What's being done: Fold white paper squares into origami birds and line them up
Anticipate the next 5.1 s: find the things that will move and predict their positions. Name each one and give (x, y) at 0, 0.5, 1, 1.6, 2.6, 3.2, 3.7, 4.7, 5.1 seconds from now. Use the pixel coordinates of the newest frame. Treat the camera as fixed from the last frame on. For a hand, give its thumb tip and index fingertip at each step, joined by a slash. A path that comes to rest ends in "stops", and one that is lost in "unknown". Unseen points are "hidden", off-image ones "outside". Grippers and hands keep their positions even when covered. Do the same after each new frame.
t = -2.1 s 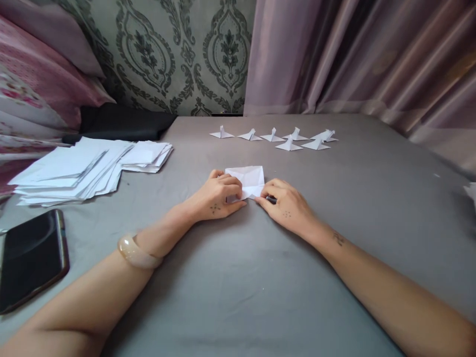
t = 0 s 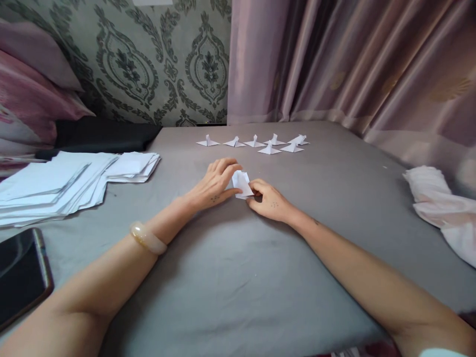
left hand: (243, 191)/(243, 172) (237, 194)/(241, 196) (235, 195)/(246, 201) (231, 197)/(249, 204) (235, 188)/(238, 180) (239, 197)/(234, 200) (230, 198)/(244, 188) (241, 198)/(251, 202) (239, 201)/(260, 200)
right hand: (251, 199)/(247, 197) (250, 191)/(252, 198) (252, 195)/(257, 202) (257, 188)/(257, 193) (259, 188)/(253, 192) (256, 197)/(256, 202) (257, 197)/(252, 197) (268, 198)/(263, 203) (265, 191)/(260, 191)

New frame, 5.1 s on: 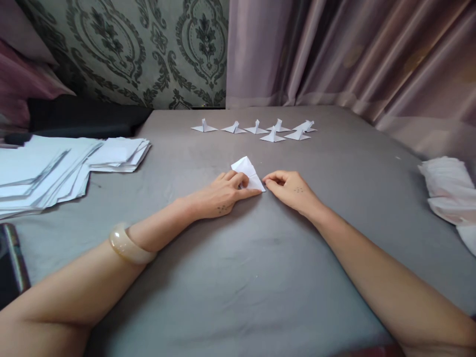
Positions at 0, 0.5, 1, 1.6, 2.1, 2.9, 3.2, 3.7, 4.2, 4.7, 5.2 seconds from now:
white origami paper: (248, 176) (240, 170) (243, 181) (243, 181) (246, 181) (248, 178) (247, 180) (246, 164) (246, 177) stops
left hand: (238, 194)/(262, 193) (239, 176)/(242, 157) (246, 197)/(236, 194) (231, 194)/(246, 179) (244, 186)/(245, 175) (236, 194)/(258, 197) (238, 185)/(247, 177) (233, 179)/(239, 169) (240, 193)/(237, 194) (244, 185)/(241, 179) (241, 180)/(240, 178)
right hand: (268, 183)/(261, 183) (264, 182)/(257, 184) (259, 192)/(257, 194) (260, 190)/(255, 191) (265, 195)/(251, 195) (270, 187)/(265, 188) (259, 188)/(260, 189) (267, 180)/(258, 183) (261, 190)/(258, 193) (261, 187)/(255, 188) (262, 194)/(249, 194)

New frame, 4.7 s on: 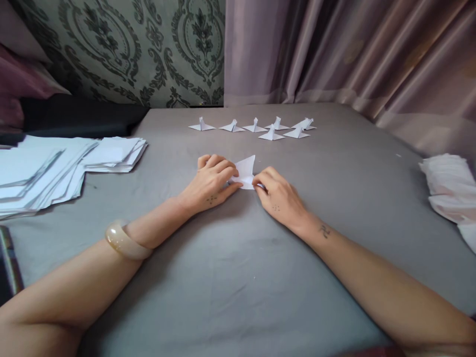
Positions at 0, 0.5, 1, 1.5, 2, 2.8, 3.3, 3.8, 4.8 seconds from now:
white origami paper: (244, 175) (246, 173) (248, 174) (250, 175) (246, 176) (254, 166) (251, 167) stops
left hand: (242, 184)/(238, 178) (238, 180)/(237, 177) (239, 190)/(248, 191) (237, 190)/(256, 191) (230, 175)/(242, 171) (240, 171)/(240, 173) (243, 171)/(240, 172) (242, 174)/(237, 160) (242, 176)/(241, 174)
right hand: (259, 187)/(253, 188) (260, 193)/(247, 194) (268, 195)/(256, 197) (269, 178)/(262, 179) (258, 183)/(253, 182) (278, 155)/(263, 173) (262, 173)/(264, 170) (266, 172)/(260, 163) (263, 173)/(260, 170)

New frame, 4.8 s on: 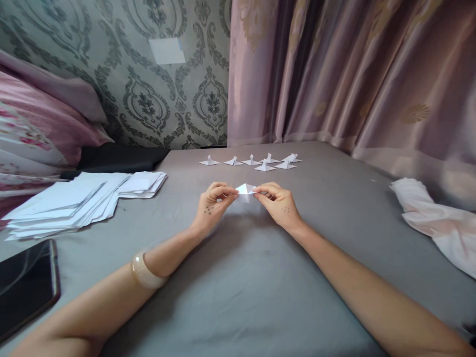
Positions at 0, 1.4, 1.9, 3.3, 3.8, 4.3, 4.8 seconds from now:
white origami paper: (245, 191) (246, 205) (245, 207) (247, 201) (248, 209) (245, 200) (240, 200)
left hand: (238, 196)/(238, 195) (245, 203)/(240, 205) (246, 202)/(244, 203) (251, 206)/(245, 209) (253, 212)/(248, 216) (243, 201)/(244, 207) (237, 200)/(236, 207)
right hand: (254, 194)/(252, 193) (249, 204)/(244, 205) (246, 203)/(243, 203) (244, 202)/(244, 203) (250, 197)/(252, 212) (246, 199)/(246, 205) (243, 199)/(242, 204)

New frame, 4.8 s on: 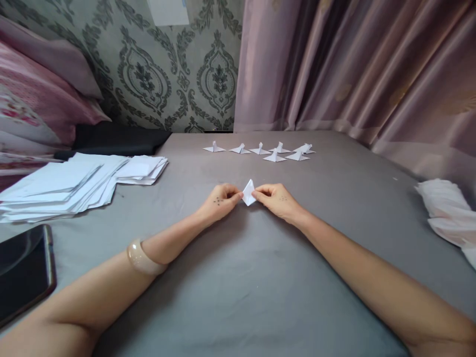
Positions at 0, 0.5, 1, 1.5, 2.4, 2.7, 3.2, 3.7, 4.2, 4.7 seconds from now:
left hand: (245, 194)/(243, 201) (244, 196)/(240, 199) (242, 196)/(243, 192) (242, 197)/(243, 193) (241, 197)/(242, 200) (241, 198)/(242, 200) (243, 198)/(241, 202) (232, 203)/(243, 204) (238, 207)/(239, 208) (235, 204)/(240, 208)
right hand: (252, 194)/(250, 198) (251, 197)/(250, 196) (252, 199)/(251, 192) (252, 200)/(252, 193) (254, 200)/(252, 201) (254, 200)/(252, 202) (257, 200)/(251, 203) (260, 204)/(251, 207) stops

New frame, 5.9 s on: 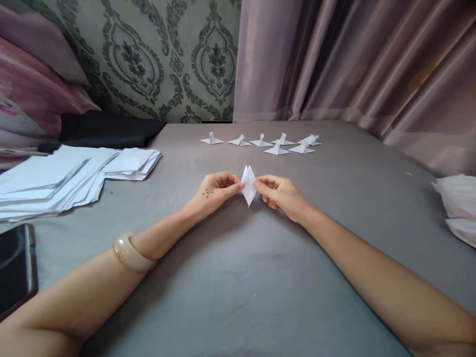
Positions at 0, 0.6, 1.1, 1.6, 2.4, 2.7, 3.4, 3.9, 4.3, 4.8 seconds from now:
white origami paper: (248, 185) (247, 195) stops
left hand: (247, 185)/(241, 189) (240, 194)/(240, 197) (238, 198)/(239, 201) (239, 196)/(237, 200) (240, 196)/(237, 200) (240, 197)/(236, 199) (238, 202)/(243, 208) (236, 204)/(236, 210) (232, 202)/(238, 209) (243, 194)/(236, 198)
right hand: (253, 182)/(253, 186) (260, 192)/(253, 195) (255, 199)/(253, 203) (253, 193)/(254, 200) (252, 193)/(257, 201) (252, 194)/(256, 200) (261, 199)/(247, 200) (260, 205)/(248, 200) (261, 202)/(247, 202) (265, 192)/(255, 192)

